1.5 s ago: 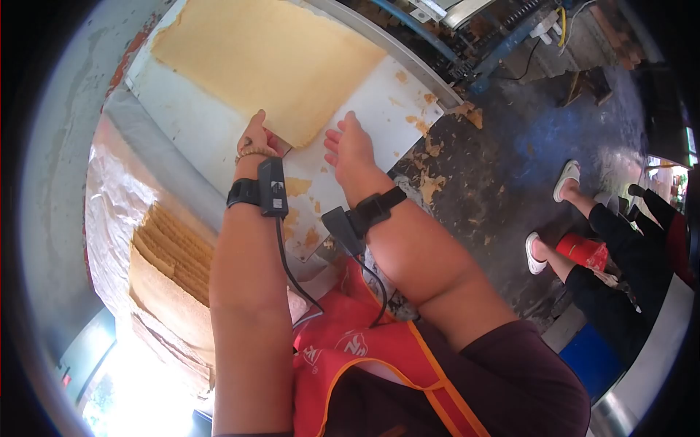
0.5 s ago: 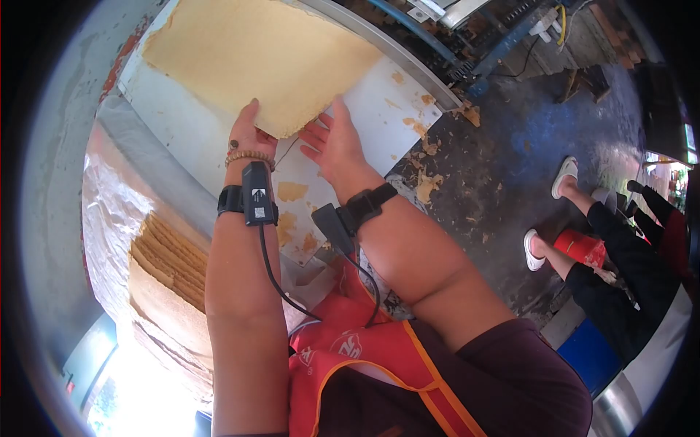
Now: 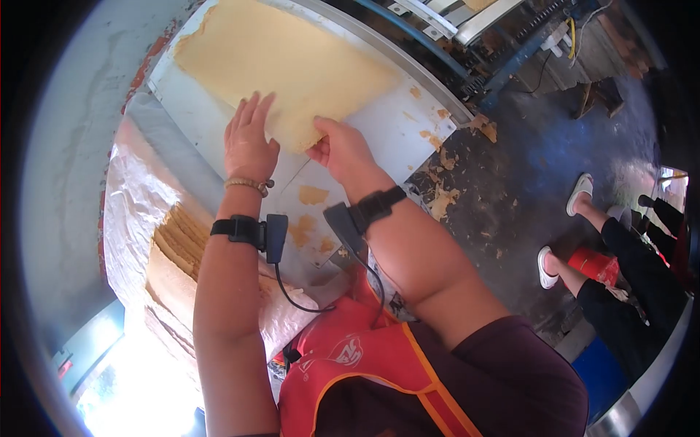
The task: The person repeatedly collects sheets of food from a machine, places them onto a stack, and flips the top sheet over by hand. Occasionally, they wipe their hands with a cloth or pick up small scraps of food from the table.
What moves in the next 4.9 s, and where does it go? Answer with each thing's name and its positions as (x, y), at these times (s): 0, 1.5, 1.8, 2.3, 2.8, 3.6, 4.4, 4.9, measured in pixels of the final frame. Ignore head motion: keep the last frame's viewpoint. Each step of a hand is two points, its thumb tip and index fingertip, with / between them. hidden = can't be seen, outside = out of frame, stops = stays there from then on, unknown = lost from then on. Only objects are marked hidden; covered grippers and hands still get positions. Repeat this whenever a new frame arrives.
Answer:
thin yellow food sheet: (284, 71) (190, 328) (192, 324) (194, 323) (190, 315) stops
left hand: (257, 132)/(260, 97) (200, 395)/(201, 393) (198, 392)/(203, 391) (205, 399)/(212, 395) (273, 377)/(279, 375) (285, 367)/(294, 361) (285, 363)/(292, 355) (285, 361)/(292, 353)
right hand: (319, 120)/(316, 122) (168, 292)/(159, 264) (173, 286)/(160, 257) (173, 296)/(171, 276) (309, 275)/(309, 262) (354, 258)/(358, 255) (358, 255)/(364, 255) (364, 225)/(359, 217)

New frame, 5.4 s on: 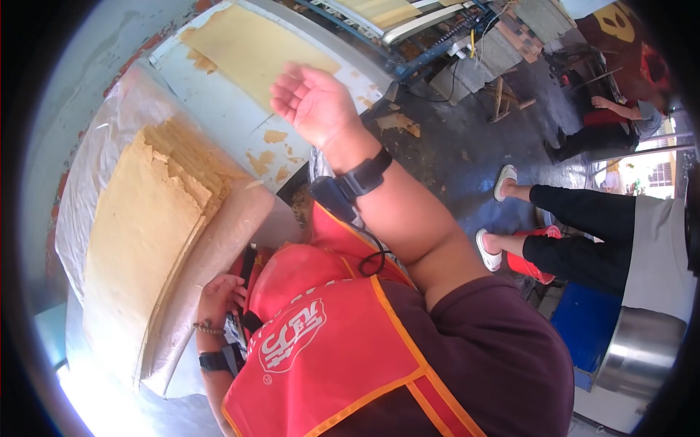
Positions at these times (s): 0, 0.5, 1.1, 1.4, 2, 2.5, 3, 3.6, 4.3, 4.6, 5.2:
thin yellow food sheet: (252, 49) (252, 49) (252, 49) (252, 49) (252, 49) (252, 49) (252, 49) (269, 58) (298, 62) (324, 35) (77, 216)
left hand: (232, 278)/(242, 283) (281, 283)/(267, 222) (327, 278)/(307, 213) (307, 290)/(285, 246) (305, 277)/(293, 262) (324, 244)/(315, 186) (330, 122)/(332, 134) (264, 89)/(267, 100) (265, 88)/(279, 63) (281, 19)/(274, 20) unknown
right hand: (308, 69)/(293, 70) (303, 22)/(207, 20) (554, 174)/outside (635, 206)/outside (638, 202)/outside (499, 49)/outside (386, 23)/(366, 17) (324, 85)/(315, 102) (342, 83)/(332, 83) (354, 87)/(334, 85) (178, 98)/(176, 99)

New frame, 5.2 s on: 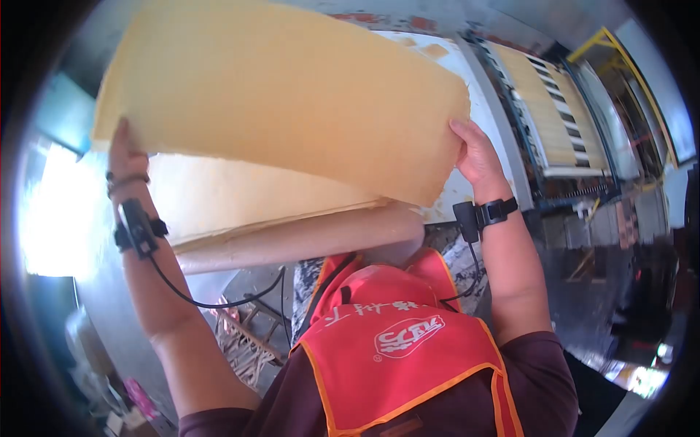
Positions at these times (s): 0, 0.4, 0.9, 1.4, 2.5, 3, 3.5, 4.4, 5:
thin yellow food sheet: (290, 93) (248, 173) (248, 170) (262, 170) (285, 158) (290, 157) (219, 114) (260, 182) (272, 152)
left hand: (128, 120)/(132, 118) (157, 230)/(158, 231) (150, 243)/(159, 250) (243, 216)/(233, 203) (265, 162)/(243, 121) (207, 120)/(217, 104) unknown
right hand: (456, 121)/(443, 114) (367, 124)/(375, 111) (363, 126)/(371, 111) (377, 122)/(382, 119) (328, 174)/(326, 162) (354, 210)/(338, 191) (417, 198)/(384, 202) (387, 192)/(383, 187) (426, 168)/(427, 163)

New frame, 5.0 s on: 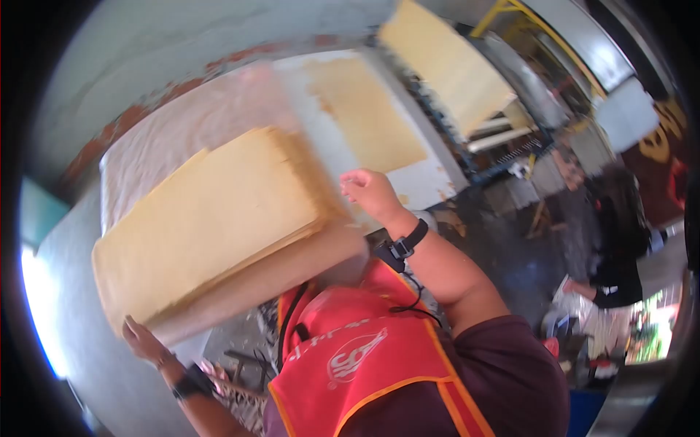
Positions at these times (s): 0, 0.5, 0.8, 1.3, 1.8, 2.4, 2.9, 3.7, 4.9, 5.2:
thin yellow food sheet: (366, 111) (366, 111) (366, 111) (374, 128) (365, 133) (392, 131) (423, 148) (186, 191) (203, 218) (206, 218)
left hand: (130, 318)/(133, 320) (308, 268)/(310, 266) (372, 166)/(367, 171) (362, 151)/(357, 164) (340, 114)/(337, 123) (383, 142)/(382, 146) (428, 164)/(429, 153) (80, 265)/(83, 260) (277, 256)/(278, 241) (278, 250)/(275, 234)
right hand: (344, 186)/(345, 180) (421, 177)/(409, 182) (420, 181)/(408, 187) (423, 170)/(410, 175) (420, 166)/(410, 170) (427, 162)/(414, 168) (469, 176)/(452, 170) (328, 138)/(324, 130) (251, 146)/(253, 145) (263, 150)/(264, 149)

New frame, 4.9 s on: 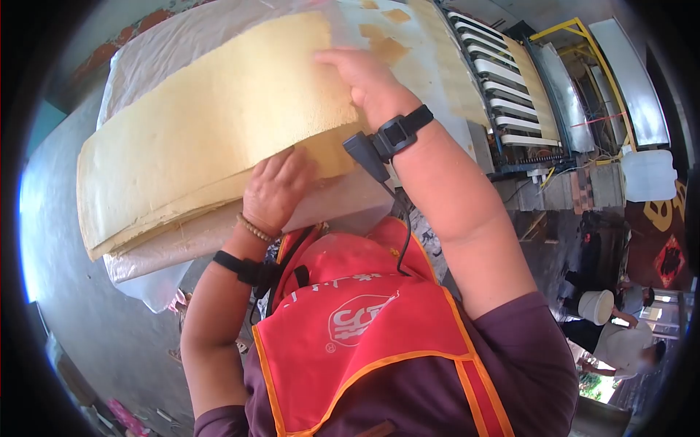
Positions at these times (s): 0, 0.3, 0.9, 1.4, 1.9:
thin yellow food sheet: (219, 126) (222, 126) (250, 146) (295, 139) (203, 22)
left hand: (306, 185)/(313, 169) (312, 178)/(314, 160) (186, 109)/(222, 26) (249, 75)/(276, 58) unknown
right hand: (316, 54)/(314, 54) (322, 65)/(319, 65) (299, 185)/(292, 171) (364, 177)/(352, 172) (421, 130)/(378, 133)

